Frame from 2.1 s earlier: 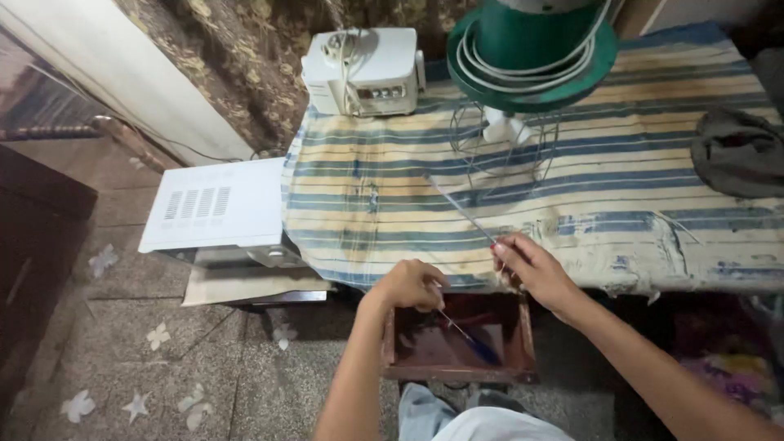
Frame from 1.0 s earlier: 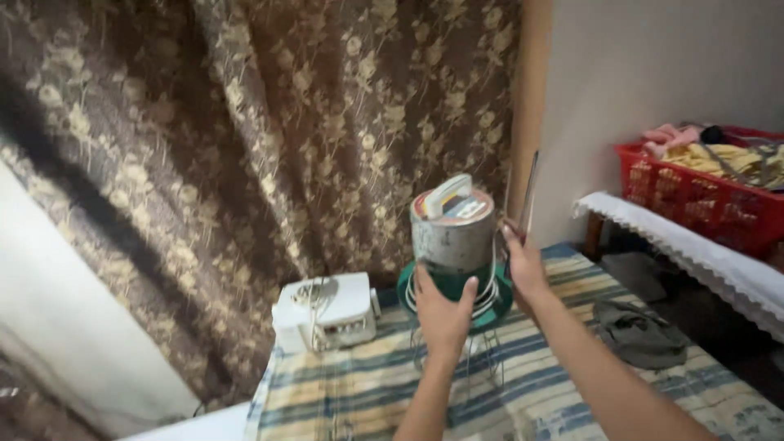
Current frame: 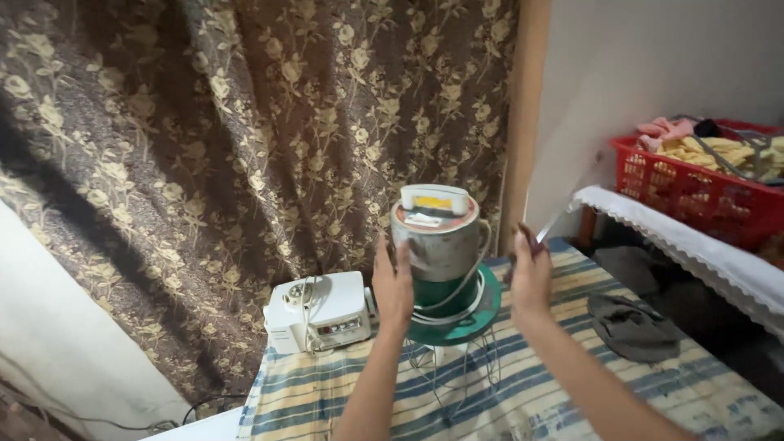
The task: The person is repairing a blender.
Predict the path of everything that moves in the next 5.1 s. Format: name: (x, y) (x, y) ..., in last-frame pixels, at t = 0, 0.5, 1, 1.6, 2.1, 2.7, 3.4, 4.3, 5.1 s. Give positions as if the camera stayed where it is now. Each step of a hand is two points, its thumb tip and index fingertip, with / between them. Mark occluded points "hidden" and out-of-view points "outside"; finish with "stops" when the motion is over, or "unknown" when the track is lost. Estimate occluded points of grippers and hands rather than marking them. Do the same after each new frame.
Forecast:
red-handled screwdriver: (543, 234) (514, 240) (523, 250) (497, 372) (480, 385) (480, 389) (481, 386) (492, 379) (485, 382)
white power cord with pale blue plug: (448, 312) (454, 317) (460, 311) (483, 305) stops
left hand: (399, 243)/(384, 238) (413, 248)/(391, 232) (450, 284)/(400, 235) (452, 311)/(439, 319) (458, 298)/(460, 291) (463, 291)/(456, 292) (460, 285)/(457, 290) (456, 292)/(463, 297) (471, 301)/(471, 314)
right hand: (521, 236)/(519, 226) (500, 243)/(488, 234) (508, 269)/(502, 271) (493, 384)/(491, 407) (480, 395)/(465, 407) (490, 380)/(464, 395) (492, 391)/(461, 392) (501, 383)/(484, 395) (492, 394)/(482, 401)

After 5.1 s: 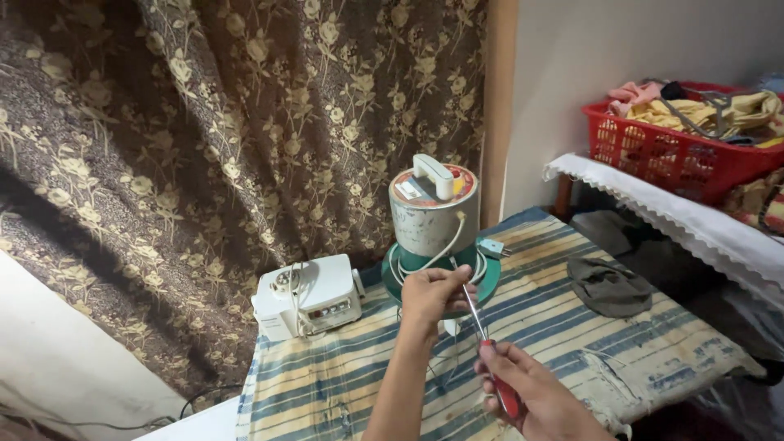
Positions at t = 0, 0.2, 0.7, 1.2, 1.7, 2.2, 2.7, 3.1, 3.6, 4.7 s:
red-handled screwdriver: (485, 342) (489, 347) (480, 349) (485, 354) (491, 354) (506, 361) (533, 349) (535, 336) (522, 324) (525, 329)
left hand: (465, 268)/(465, 280) (463, 266)/(468, 280) (460, 266)/(466, 283) (461, 264)/(467, 278) (460, 262)/(470, 273) (459, 261)/(458, 267) (462, 256)/(457, 255) (471, 254)/(462, 264) (476, 257)/(468, 257) (477, 246)/(465, 261)
right hand: (492, 352)/(484, 359) (506, 354)/(476, 360) (497, 360)/(471, 360) (511, 359)/(481, 361) (519, 366)/(480, 365) (512, 387)/(494, 376) (546, 381)/(527, 378) (556, 366)/(538, 367) (552, 349)/(535, 355) (557, 355)/(538, 359)

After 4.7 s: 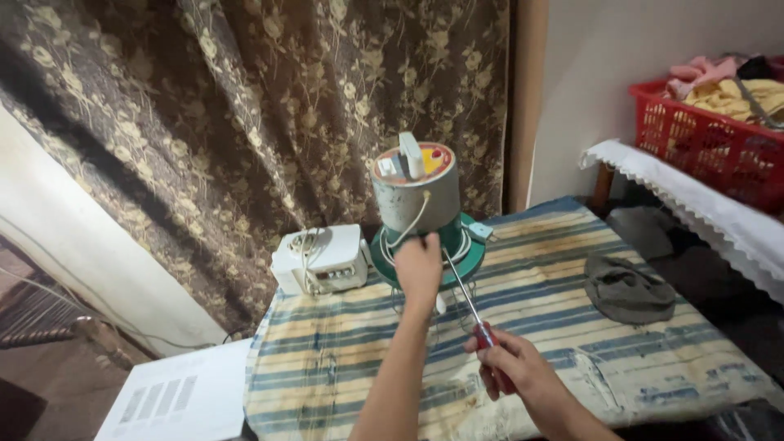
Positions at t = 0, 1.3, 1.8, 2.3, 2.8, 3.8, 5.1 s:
red-handled screwdriver: (479, 323) outside outside (555, 376) (526, 345) stops
white power cord with pale blue plug: (457, 251) (457, 251) (457, 251) (457, 251) (457, 251) (358, 174) (414, 142)
left hand: (434, 234)/(425, 248) outside outside (435, 367)/(435, 369) (381, 270)/(387, 278) (364, 234)/(356, 218) (362, 110)/(394, 134)
right hand: (485, 349)/(470, 351) outside outside (563, 385)/(576, 370) (478, 231)/(489, 217) (399, 98)/(390, 117) (463, 167)/(460, 153)

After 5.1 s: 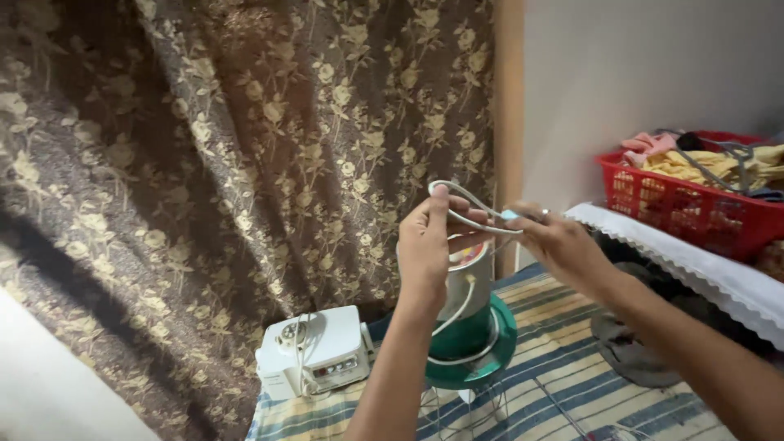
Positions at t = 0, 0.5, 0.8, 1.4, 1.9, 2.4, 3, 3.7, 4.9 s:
grey blender cover with white handle: (466, 272) (466, 272) (466, 272) (466, 272) (466, 272) (466, 272) (466, 272) (466, 272) (446, 277)
white power cord with pale blue plug: (475, 217) (436, 171) (392, 192) (472, 211) (475, 221) (512, 240) (505, 238) (530, 216) (552, 376)
left hand: (434, 189)/(464, 211) (391, 247)/(394, 237) (386, 272)/(339, 250) (439, 257)/(454, 268) (434, 240)/(453, 238) (395, 278)/(397, 280) (393, 311)/(391, 305) (465, 204)/(476, 195) (438, 301)/(400, 249)
right hand: (516, 239)/(510, 225) (448, 178)/(442, 167) (405, 176)/(393, 180) (499, 203)/(480, 207) (501, 224)/(480, 215) (527, 250)/(513, 253) (540, 249)/(527, 234) (559, 238)/(553, 203) (455, 254)/(473, 220)

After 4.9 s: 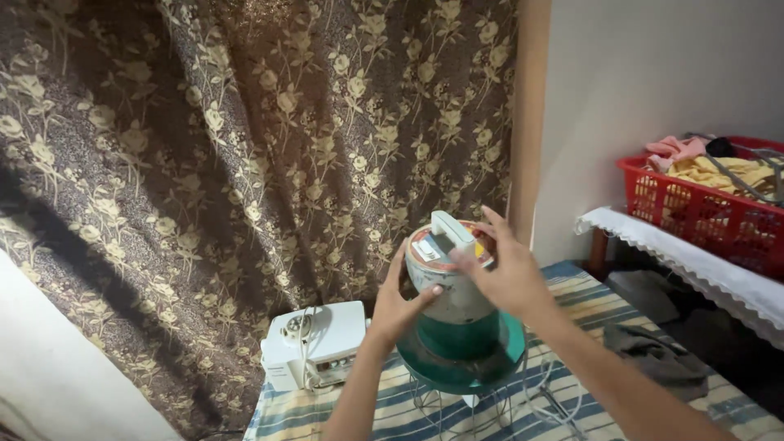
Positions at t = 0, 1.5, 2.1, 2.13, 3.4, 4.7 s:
green blender motor base with wire cage: (461, 343) (461, 343) (460, 334) (462, 334) (462, 318) (459, 322)
grey blender cover with white handle: (452, 269) (476, 218) (538, 232) (542, 235) (562, 263) (551, 281)
left hand: (443, 293)/(406, 239) (432, 222)/(399, 194) (431, 243)/(429, 234) (432, 243)/(430, 235) (426, 246)/(425, 240) (409, 289)/(409, 277)
right hand: (463, 246)/(482, 211) (510, 169)/(506, 165) (583, 239)/(577, 232) (587, 244)/(580, 237) (580, 288)/(569, 274) (577, 301)/(568, 281)

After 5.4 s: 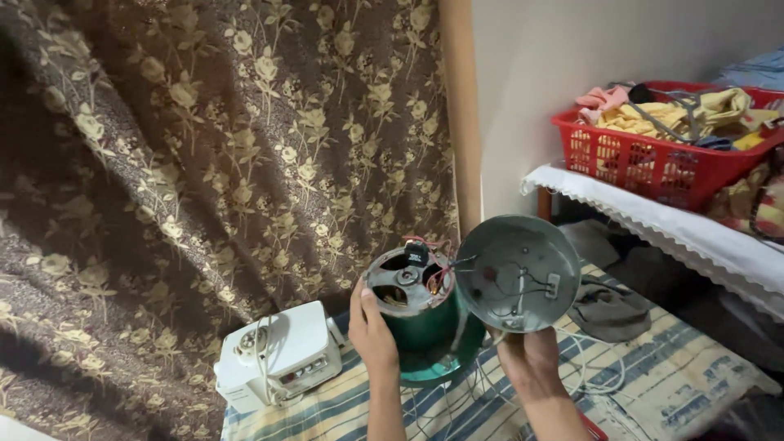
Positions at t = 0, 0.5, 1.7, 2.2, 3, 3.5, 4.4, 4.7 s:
grey blender cover with white handle: (517, 273) (519, 279) (527, 302) (525, 294) (525, 298) (524, 299) (536, 292) (537, 292)
left hand: (365, 291)/(363, 279) (378, 298)/(366, 295) (501, 314)/(502, 320) (507, 327)/(502, 318) (510, 324)/(510, 329) (507, 317)/(508, 318) (426, 316)/(410, 298) (406, 314)/(395, 306)
right hand: (529, 295)/(515, 278) (534, 298)/(521, 280) (552, 309)/(536, 293) (547, 312)/(533, 297) (552, 309)/(530, 295) (561, 307)/(538, 292) (559, 306)/(542, 284) (563, 300)/(541, 279)

